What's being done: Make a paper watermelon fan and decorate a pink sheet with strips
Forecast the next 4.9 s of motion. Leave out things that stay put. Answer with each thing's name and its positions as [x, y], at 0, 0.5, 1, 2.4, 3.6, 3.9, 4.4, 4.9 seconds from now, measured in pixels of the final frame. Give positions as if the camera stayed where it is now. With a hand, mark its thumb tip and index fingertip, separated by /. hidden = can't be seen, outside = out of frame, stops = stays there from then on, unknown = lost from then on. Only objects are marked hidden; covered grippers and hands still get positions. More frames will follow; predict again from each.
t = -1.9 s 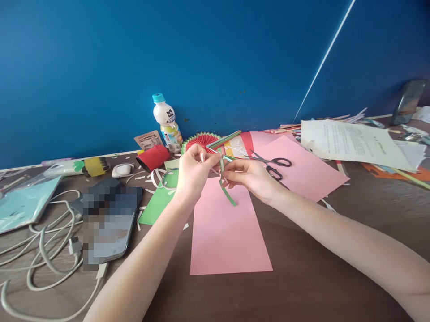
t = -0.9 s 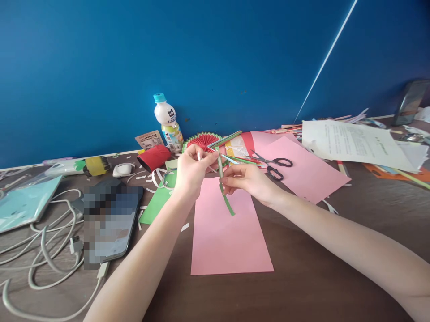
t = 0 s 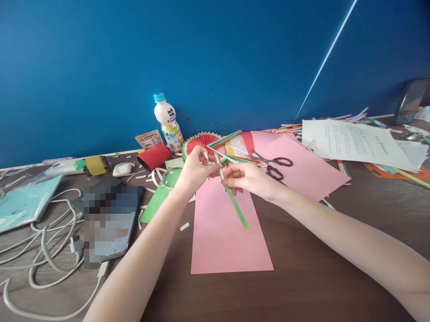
long green paper strip: [229, 192] [225, 190] [230, 167] stops
left hand: [224, 166]/[208, 159] [225, 165]/[210, 160] [233, 172]/[228, 175] [231, 182]/[227, 167] [231, 181]/[224, 172] stops
right hand: [221, 183]/[226, 184] [221, 178]/[226, 183] [231, 160]/[234, 162] [230, 162]/[236, 164] [227, 165]/[232, 168] [227, 165]/[232, 168] [226, 166]/[230, 167] [225, 173]/[229, 168]

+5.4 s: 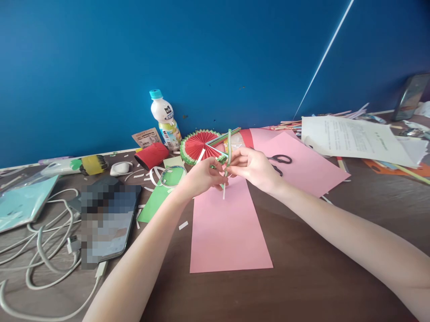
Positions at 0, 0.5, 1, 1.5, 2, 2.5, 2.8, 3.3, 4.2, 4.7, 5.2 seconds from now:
long green paper strip: [227, 165] [229, 164] [230, 163] [230, 162] [230, 162] [230, 163] [231, 162] [232, 160] [235, 155] [237, 153] [231, 159]
left hand: [230, 180]/[221, 173] [228, 179]/[227, 179] [227, 180]/[228, 182] [229, 181]/[228, 182] [228, 182]/[227, 182] [230, 183]/[226, 183] [230, 184]/[226, 183] [228, 182]/[229, 187] [228, 185]/[228, 188] [228, 185]/[226, 187] [217, 179]/[215, 179]
right hand: [224, 169]/[230, 164] [225, 168]/[229, 163] [227, 167]/[231, 162] [227, 166]/[230, 161] [226, 165]/[231, 161] [226, 165]/[232, 161] [227, 165]/[232, 160] [228, 163]/[233, 159] [230, 159]/[236, 155] [232, 156]/[238, 151] [233, 154]/[237, 157]

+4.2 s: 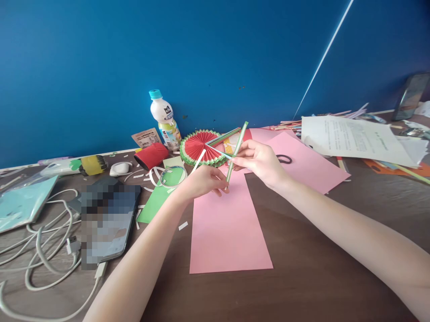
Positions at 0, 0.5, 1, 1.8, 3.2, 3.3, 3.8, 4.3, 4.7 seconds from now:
long green paper strip: [234, 156] [237, 153] [231, 159] [218, 167] stops
left hand: [228, 186]/[227, 189] [228, 185]/[226, 188] [217, 179]/[215, 179] [211, 176]/[213, 176] [214, 174]/[219, 175] [214, 175]/[220, 174] [213, 178]/[222, 174] [215, 176]/[219, 175] [214, 177]/[218, 176]
right hand: [230, 159]/[236, 155] [232, 156]/[238, 151] [233, 154]/[236, 157] [219, 172]/[212, 168] [221, 172]/[219, 175] stops

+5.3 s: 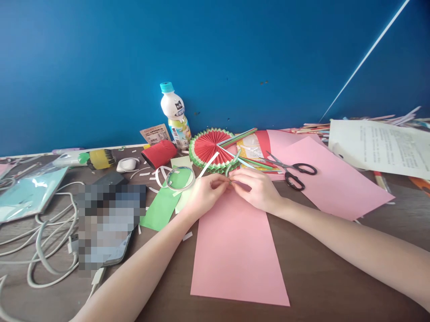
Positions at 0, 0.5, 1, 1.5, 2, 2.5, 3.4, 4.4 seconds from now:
long green paper strip: [228, 174] [229, 174] [218, 171] [218, 169] [225, 172] [229, 170] [226, 174] [228, 179]
white tape backing strip: hidden [234, 166] [251, 148] [251, 149] hidden hidden hidden hidden
left hand: [225, 186]/[231, 183] [223, 185]/[227, 184] [208, 178]/[210, 178] [207, 177]/[208, 178] [211, 178]/[213, 180] [208, 169]/[215, 179] [229, 176]/[238, 181] [227, 184]/[232, 192]
right hand: [235, 182]/[229, 184] [238, 177]/[232, 180] [260, 150]/[257, 153] [274, 144]/[268, 138] [244, 162]/[240, 163] [256, 152]/[251, 156] [243, 167]/[233, 164] [234, 180]/[230, 181]

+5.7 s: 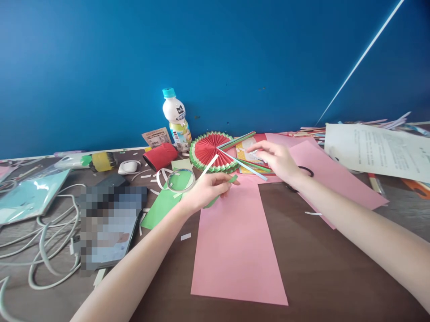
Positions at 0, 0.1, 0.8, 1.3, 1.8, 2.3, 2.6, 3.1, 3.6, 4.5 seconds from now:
long green paper strip: [219, 193] [221, 194] [233, 195] [227, 223] [234, 237] [227, 223] [228, 212] [224, 216] [222, 215] [226, 203]
narrow pink paper sheet: [235, 238] [235, 238] [235, 238] [236, 238] [236, 227] [227, 193] [221, 220] [206, 257] [207, 253] [229, 188]
left hand: [231, 185]/[239, 185] [232, 188]/[242, 189] [222, 204]/[229, 201] [220, 218]/[225, 215] [229, 228]/[231, 222] [230, 213]/[230, 209] [228, 206]/[229, 203] [227, 210]/[228, 208] [228, 214]/[229, 210] [229, 201]/[229, 197]
right hand: [258, 153]/[249, 152] [247, 162]/[236, 165] [249, 191]/[249, 194] [245, 193]/[245, 182] [247, 178]/[250, 174] [249, 155]/[246, 156] [247, 168]/[243, 170] [234, 211]/[237, 196] [238, 203]/[240, 197] [238, 208]/[237, 214]

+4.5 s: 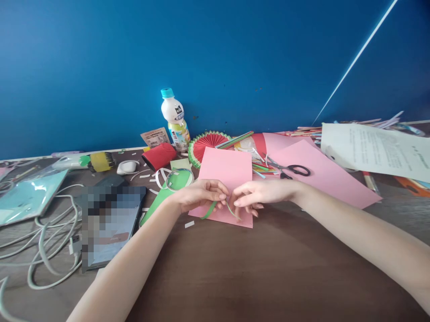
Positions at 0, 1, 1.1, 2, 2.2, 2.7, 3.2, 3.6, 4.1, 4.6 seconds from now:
long green paper strip: [224, 201] [232, 213] [232, 214] [236, 217] [236, 217] [235, 219] stops
left hand: [228, 199]/[227, 196] [215, 217]/[213, 219] [214, 218]/[211, 221] [210, 223]/[202, 224] [210, 224]/[202, 224] [209, 226]/[200, 225] stops
right hand: [237, 206]/[235, 212] [246, 213]/[254, 214] [246, 214]/[253, 214] [244, 215]/[259, 211] [243, 217]/[259, 212] [245, 220]/[260, 212] [245, 221]/[262, 218] stops

